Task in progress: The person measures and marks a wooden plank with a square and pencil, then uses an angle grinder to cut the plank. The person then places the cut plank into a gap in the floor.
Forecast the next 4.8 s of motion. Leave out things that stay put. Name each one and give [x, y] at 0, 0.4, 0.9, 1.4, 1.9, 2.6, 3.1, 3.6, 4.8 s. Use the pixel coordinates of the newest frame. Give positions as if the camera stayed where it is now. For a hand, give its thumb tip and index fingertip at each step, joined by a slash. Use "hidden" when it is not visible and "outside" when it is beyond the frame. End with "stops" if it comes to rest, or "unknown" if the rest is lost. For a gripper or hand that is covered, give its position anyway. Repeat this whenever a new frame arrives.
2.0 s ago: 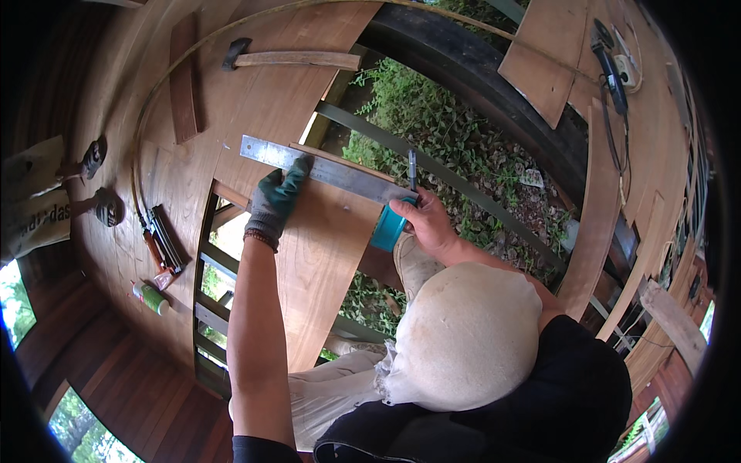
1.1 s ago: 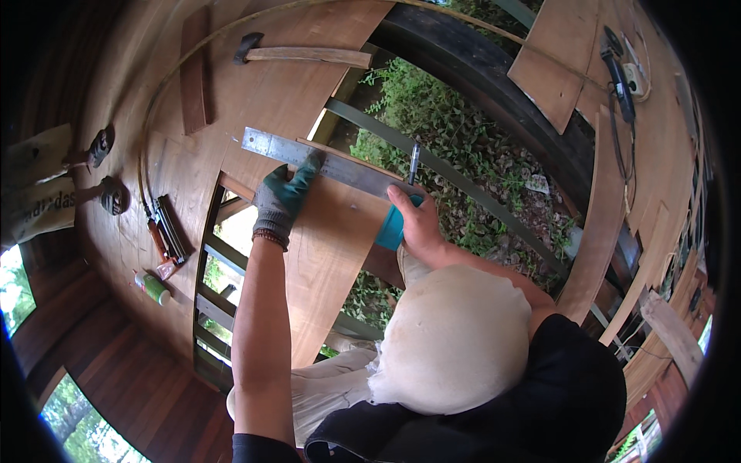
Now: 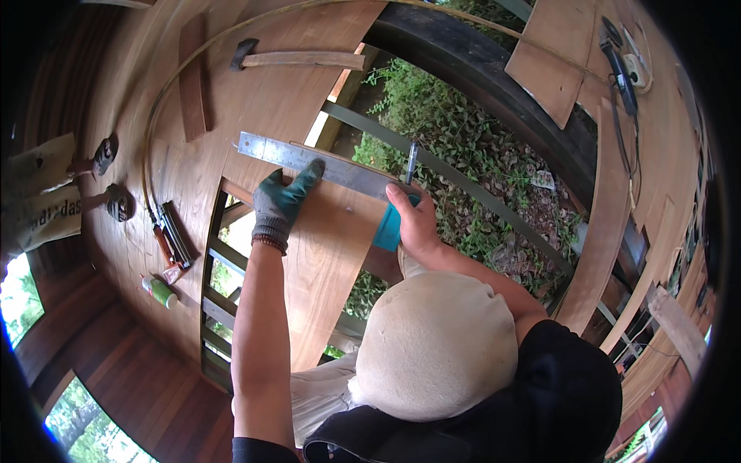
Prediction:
steel try square with teal handle: [336, 171] [337, 169] [338, 170] [337, 169] [338, 168] [382, 119] [356, 148] [277, 81] [214, 72]
dark marking pen: [411, 163] [412, 163] [411, 164] [411, 163] [411, 163] [467, 118] [429, 117] [360, 53] [259, 88]
long light wooden plank: [310, 284] [310, 284] [310, 284] [310, 284] [310, 284] [287, 307] [317, 307] [309, 303] [297, 315]
left hand: [320, 169]/[298, 183] [321, 168]/[299, 184] [321, 168]/[299, 184] [321, 167]/[297, 186] [321, 167]/[299, 185] [329, 189]/[313, 183] [321, 241]/[320, 255] [297, 278]/[290, 280] [355, 261]/[308, 241]
right hand: [392, 188]/[385, 191] [392, 188]/[386, 190] [391, 188]/[385, 192] [393, 187]/[386, 190] [393, 187]/[386, 191] [448, 137]/[442, 137] [420, 139]/[418, 141] [347, 78]/[347, 84] [260, 95]/[259, 87]

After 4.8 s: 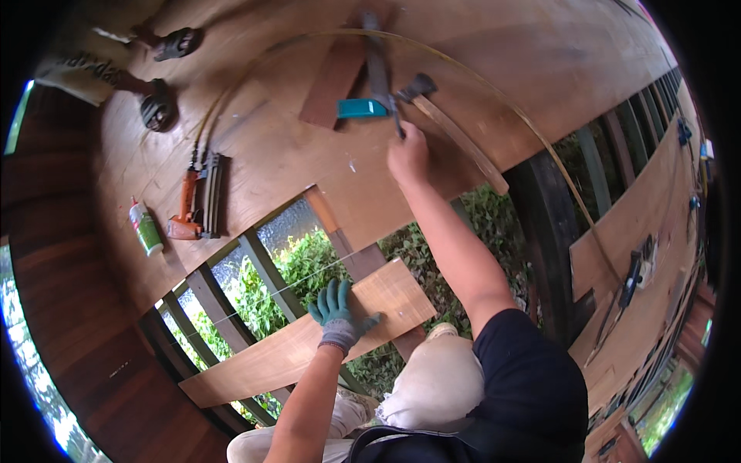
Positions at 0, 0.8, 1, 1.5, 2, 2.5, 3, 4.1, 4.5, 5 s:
dark marking pen: [397, 124] hidden hidden hidden hidden hidden hidden [391, 90] stops
blue corded angle grinder: [631, 279] [631, 279] [631, 279] [631, 279] [629, 268] [621, 263] [610, 259] [463, 266] [473, 263] [479, 265]
long light wooden plank: [303, 345] [332, 316] [326, 307] [336, 308] [335, 309] [337, 311] [328, 343] [292, 369] stops
left hand: [377, 321]/[343, 282] [347, 303]/[319, 268] [340, 300]/[313, 270] [347, 301]/[322, 274] [346, 302]/[321, 274] [348, 303]/[322, 275] [365, 297]/[341, 285] [477, 307]/[474, 292] [482, 329]/[463, 309] [482, 325]/[471, 311]
right hand: [395, 131]/[396, 121] [590, 295]/[596, 293] [596, 313]/[599, 315] [585, 299]/[581, 304] [602, 314]/[604, 315] [592, 267]/[586, 272] [607, 250]/[601, 252] [489, 255]/[447, 261] [499, 260]/[463, 260] [506, 260]/[466, 267]

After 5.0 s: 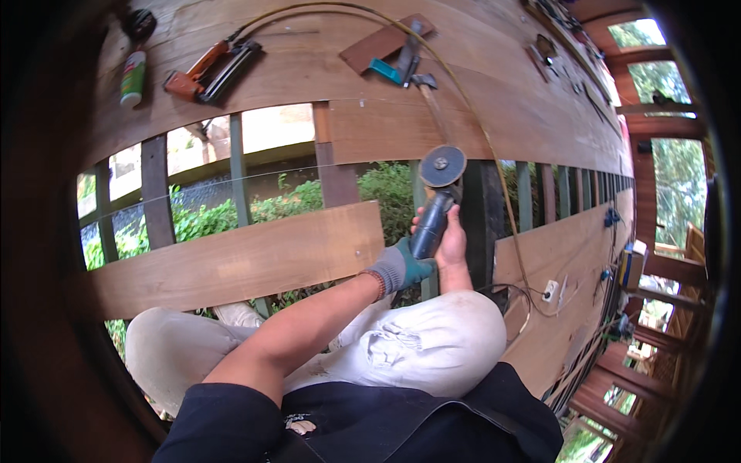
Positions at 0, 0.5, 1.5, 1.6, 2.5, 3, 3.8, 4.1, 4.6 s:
blue corded angle grinder: [434, 213] [446, 199] [393, 203] [391, 200] [380, 207] stops
long light wooden plank: [237, 263] [237, 263] [209, 268] [209, 265] [209, 259] stops
left hand: [429, 265]/[416, 258] [441, 258]/[418, 243] [257, 210]/[245, 213] stops
right hand: [461, 206]/[426, 207] [437, 196]/[431, 202] [383, 205]/[389, 202] [381, 205]/[387, 201] [370, 206]/[378, 201] stops

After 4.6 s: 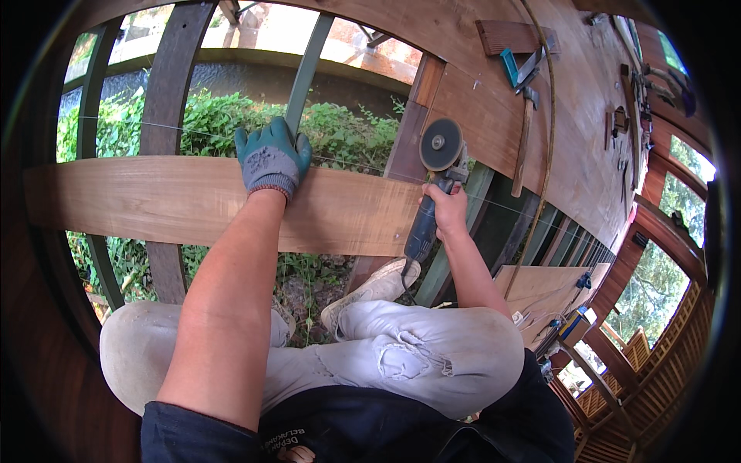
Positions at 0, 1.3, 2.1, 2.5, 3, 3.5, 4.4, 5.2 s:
blue corded angle grinder: [435, 193] [439, 181] [441, 177] [443, 175] [443, 174] [447, 167] [468, 190] [449, 170]
long light wooden plank: [225, 201] [223, 202] [223, 201] [223, 202] [223, 202] [223, 202] [262, 202] [230, 203]
left hand: [300, 137]/[283, 133] [302, 137]/[283, 134] [302, 138]/[284, 134] [302, 137]/[283, 132] [303, 137]/[284, 133] [303, 137]/[283, 132] [287, 137]/[264, 133] [303, 137]/[282, 135]
right hand: [424, 187]/[434, 183] [429, 175]/[436, 173] [431, 169]/[438, 168] [433, 166]/[440, 165] [433, 166]/[440, 165] [438, 158]/[444, 157] [457, 184]/[464, 177] [436, 165]/[444, 162]

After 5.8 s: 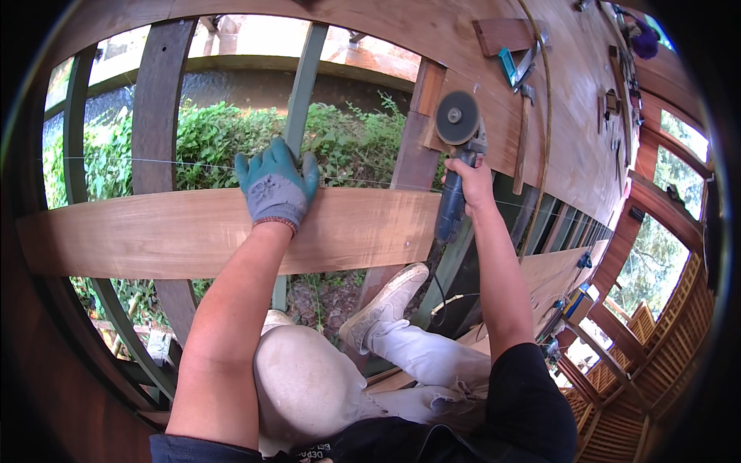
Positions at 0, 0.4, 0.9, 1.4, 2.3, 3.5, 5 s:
blue corded angle grinder: [460, 167] [463, 157] [464, 157] [465, 156] [463, 158] [459, 167] [454, 190]
right hand: [447, 163]/[454, 159] [450, 150]/[456, 149] [454, 150]/[457, 152] [453, 150]/[457, 151] [451, 152]/[456, 152] [448, 162]/[452, 160] [441, 187]/[447, 184]

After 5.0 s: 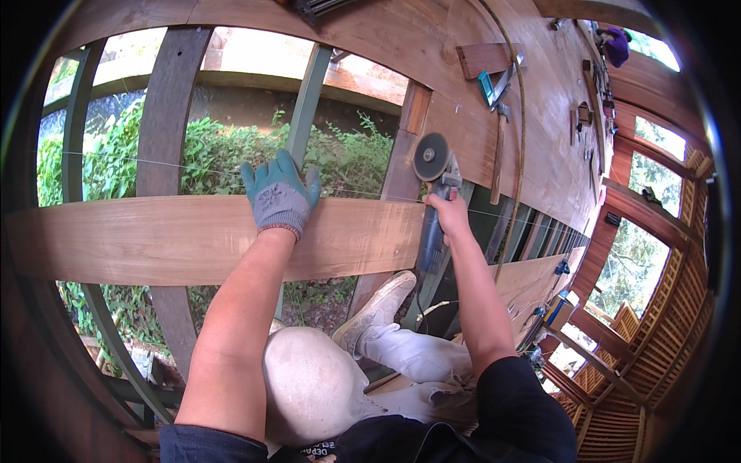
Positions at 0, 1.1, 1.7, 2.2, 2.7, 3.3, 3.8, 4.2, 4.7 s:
blue corded angle grinder: [437, 201] [499, 204] [473, 246] [453, 198] [437, 177] [442, 168] [443, 167] [446, 157] [468, 178]
long light wooden plank: [222, 240] [240, 235] [261, 226] [246, 228] [231, 238] stops
left hand: [310, 169]/[286, 161] [307, 167]/[283, 166] [273, 160]/[263, 129] [258, 171]/[243, 172] [276, 176]/[258, 174] stops
right hand: [425, 198]/[431, 196] [486, 206]/[491, 205] [473, 238]/[468, 237] [444, 195]/[447, 191] [426, 173]/[431, 167] [432, 161]/[436, 160] [432, 162]/[437, 161] [435, 151]/[439, 151] [457, 170]/[459, 170]

